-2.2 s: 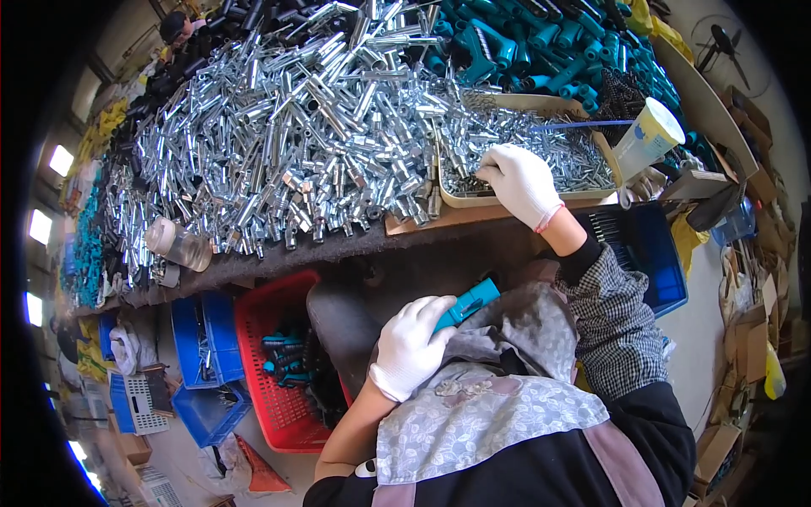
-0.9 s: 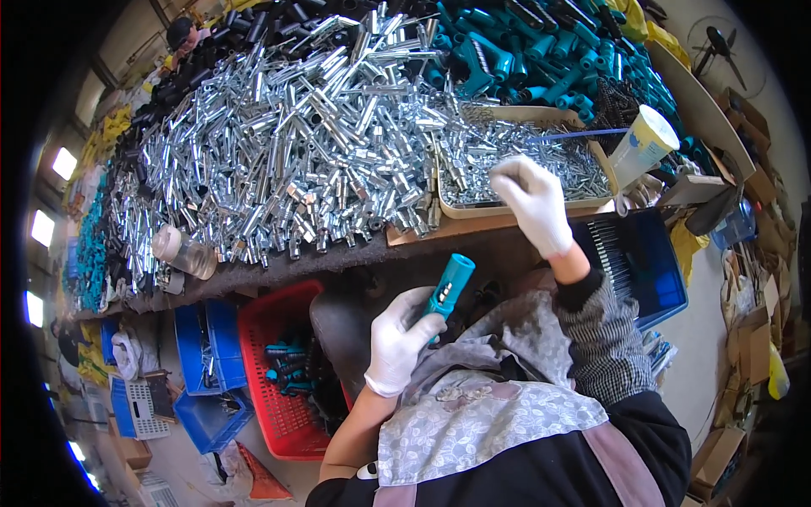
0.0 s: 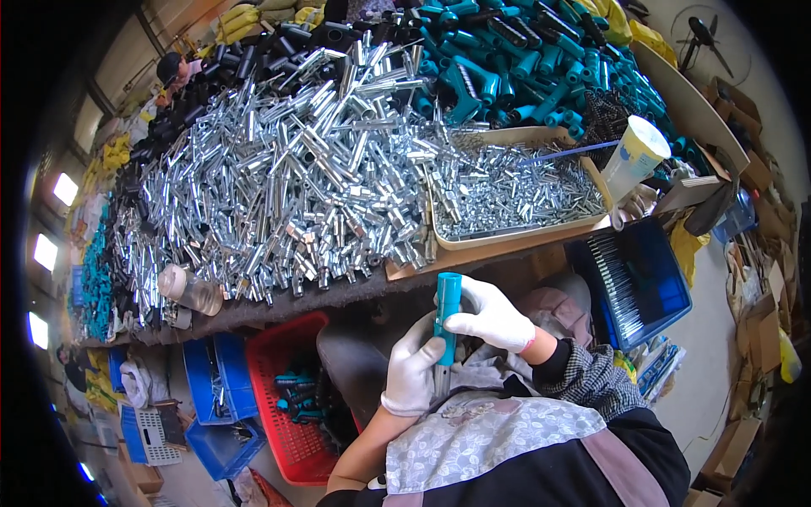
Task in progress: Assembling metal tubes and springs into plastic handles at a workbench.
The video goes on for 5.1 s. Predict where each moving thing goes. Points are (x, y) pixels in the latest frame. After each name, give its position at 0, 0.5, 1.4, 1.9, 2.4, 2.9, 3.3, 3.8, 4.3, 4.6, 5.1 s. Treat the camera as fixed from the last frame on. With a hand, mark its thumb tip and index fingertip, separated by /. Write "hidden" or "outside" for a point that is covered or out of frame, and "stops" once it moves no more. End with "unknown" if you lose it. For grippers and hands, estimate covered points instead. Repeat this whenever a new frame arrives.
teal barrel housing with metal insert: (447, 317) (438, 326) (438, 321) (437, 319) (434, 320) (460, 351) (456, 367) (460, 352) (446, 342) (426, 333) (417, 344)
black plastic sleeve: hidden hidden hidden hidden (492, 271) (491, 315) (467, 333) (481, 334) (472, 327) (446, 315) (437, 323)
teal pistol-grip handle: (464, 94) (464, 94) (464, 94) (464, 94) (464, 94) (464, 94) (464, 94) (464, 94) (464, 94) (464, 94) (491, 84)
left hand: (441, 337)/(450, 313) (441, 349)/(435, 316) (429, 338)/(438, 320) (430, 340)/(437, 321) (424, 340)/(433, 317) (453, 371)/(450, 349) (462, 358)/(466, 327) (491, 356)/(470, 322) (476, 345)/(461, 309) (463, 336)/(441, 298) (452, 345)/(429, 308)
right hand: (443, 324)/(436, 294) (459, 336)/(441, 296) (440, 93)/(440, 93) (448, 96)/(452, 94) (511, 253)/(491, 267) (499, 286)/(492, 293) (471, 334)/(462, 305) (578, 181)/(574, 171) (481, 296)/(483, 293) (467, 167)/(460, 157) (520, 103)/(518, 90)

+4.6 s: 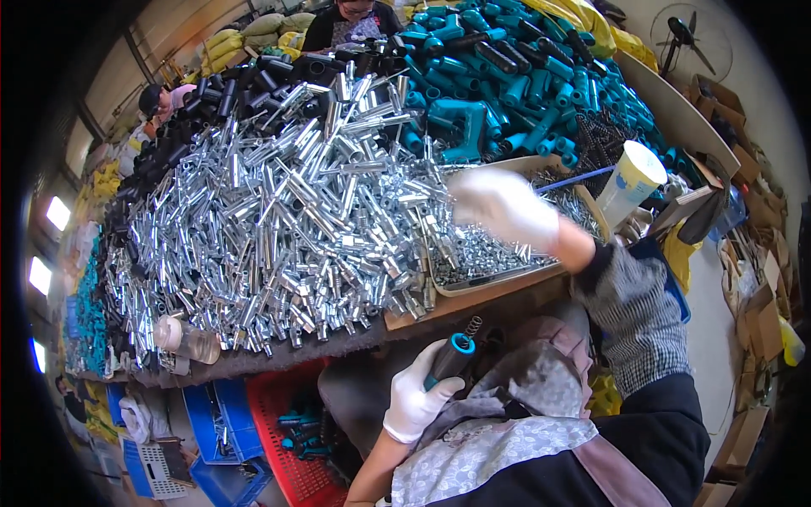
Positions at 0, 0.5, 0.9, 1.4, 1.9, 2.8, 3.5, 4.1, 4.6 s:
teal barrel housing with metal insert: (432, 379) (423, 390) (425, 408) (429, 431) (422, 424) (415, 412) hidden hidden (433, 423)
black plastic sleeve: (451, 360) (442, 368) (443, 383) (450, 406) (448, 403) (438, 395) (429, 408) (436, 413) (455, 414)
dark coil spring: (473, 327) (462, 337) (465, 352) (478, 379) hidden hidden hidden hidden hidden
teal pistol-grip handle: (468, 124) (486, 113) (563, 313) (504, 349) (496, 373) (499, 380) (454, 391) (460, 400) (497, 397)
left hand: (470, 380)/(445, 342) (458, 390)/(433, 352) (466, 408)/(434, 366) (463, 430)/(438, 393) (454, 427)/(437, 390) (438, 417)/(426, 384) (426, 415)/(421, 401) (435, 419)/(432, 407) (433, 426)/(429, 417)
right hand: (466, 208)/(458, 197) (517, 133)/(515, 119) (526, 345)/(533, 291) (508, 352)/(508, 303) (509, 378)/(491, 330) (507, 354)/(472, 339) (504, 398)/(477, 385) (489, 401)/(471, 391) (481, 368)/(478, 364)

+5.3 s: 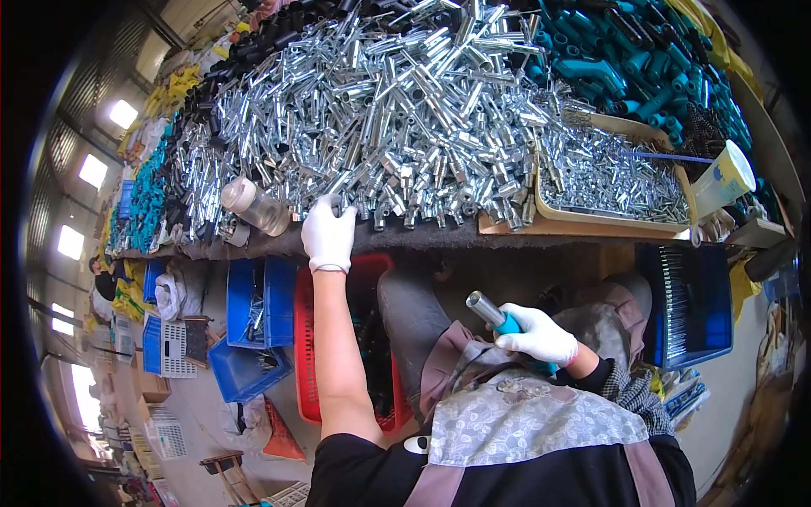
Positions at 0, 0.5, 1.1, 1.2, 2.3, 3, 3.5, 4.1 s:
teal barrel housing with metal insert: (506, 323) (511, 321) (533, 328) (537, 329) (541, 333) (543, 330) stops
teal pistol-grip handle: (550, 365) (575, 347) (606, 321) (604, 323) (603, 329) (603, 325) (609, 322) (613, 322)
short silver metal nozzle: hidden (399, 266) (473, 313) (476, 315) (500, 328) stops
left hand: (350, 209)/(335, 202) (390, 268)/(400, 251) (474, 320)/(476, 302) (475, 323)/(479, 303) (487, 342)/(507, 322) (485, 338)/(502, 324) (489, 329)/(504, 311) (494, 341)/(511, 330)
right hand: (496, 343)/(495, 330) (498, 336)/(487, 299) (518, 340)/(510, 305) (518, 343)/(510, 309) (525, 347)/(512, 328) (525, 343)/(514, 321) stops

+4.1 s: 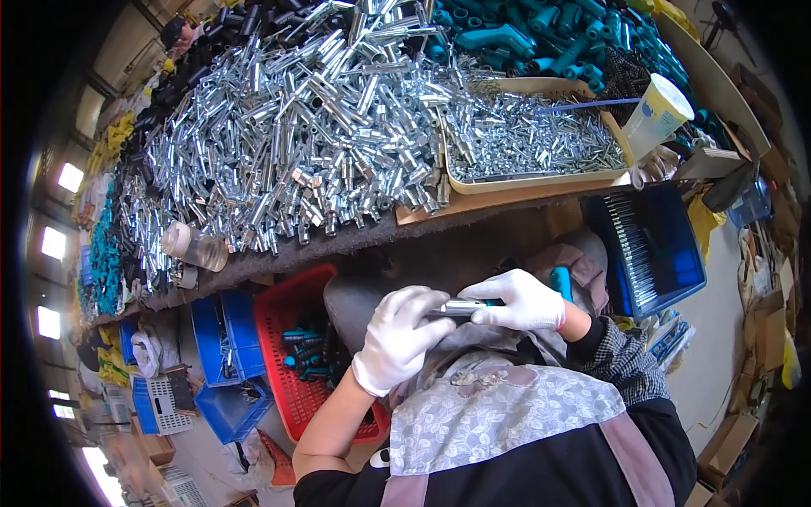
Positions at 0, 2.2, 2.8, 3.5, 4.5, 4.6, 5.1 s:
teal barrel housing with metal insert: (492, 303) hidden hidden (386, 283) hidden hidden hidden
black plastic sleeve: hidden (460, 315) (431, 309) (364, 293) hidden hidden hidden
teal pistol-grip handle: (561, 284) hidden hidden (321, 313) hidden hidden hidden
short silver metal nozzle: (438, 308) hidden hidden (409, 272) hidden hidden hidden
left hand: (436, 328)/(448, 313) (469, 318)/(458, 298) (473, 313)/(462, 304) (324, 343)/(305, 318) (312, 316)/(311, 313) (313, 300)/(315, 295) (380, 257)/(393, 230)
right hand: (476, 321)/(462, 300) (469, 295)/(467, 304) (450, 276)/(446, 274) (513, 262)/(501, 261) (507, 217)/(487, 218) (513, 142)/(496, 142) (495, 60)/(491, 63)

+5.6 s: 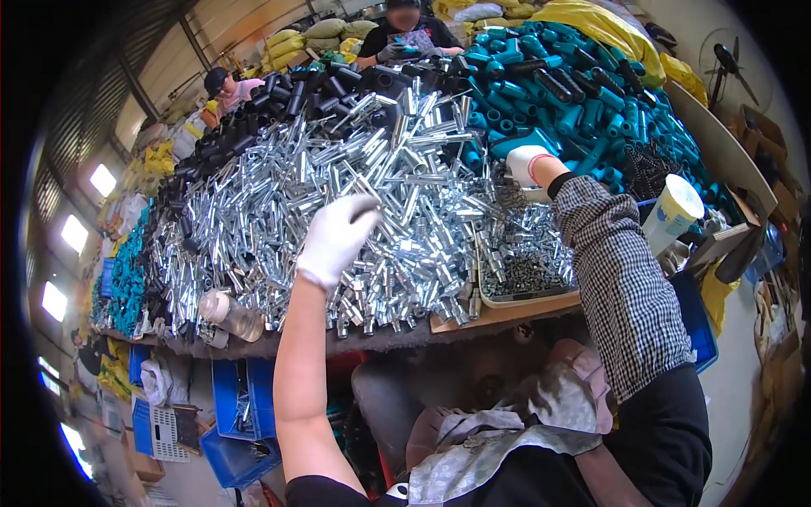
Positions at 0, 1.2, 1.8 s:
long silver metal tube: hidden (460, 372) (441, 376)
left hand: (375, 214)/(374, 203) (478, 394)/(472, 372) (421, 370)/(403, 340)
right hand: (518, 179)/(518, 175) (479, 376)/(468, 405) (492, 278)/(488, 272)

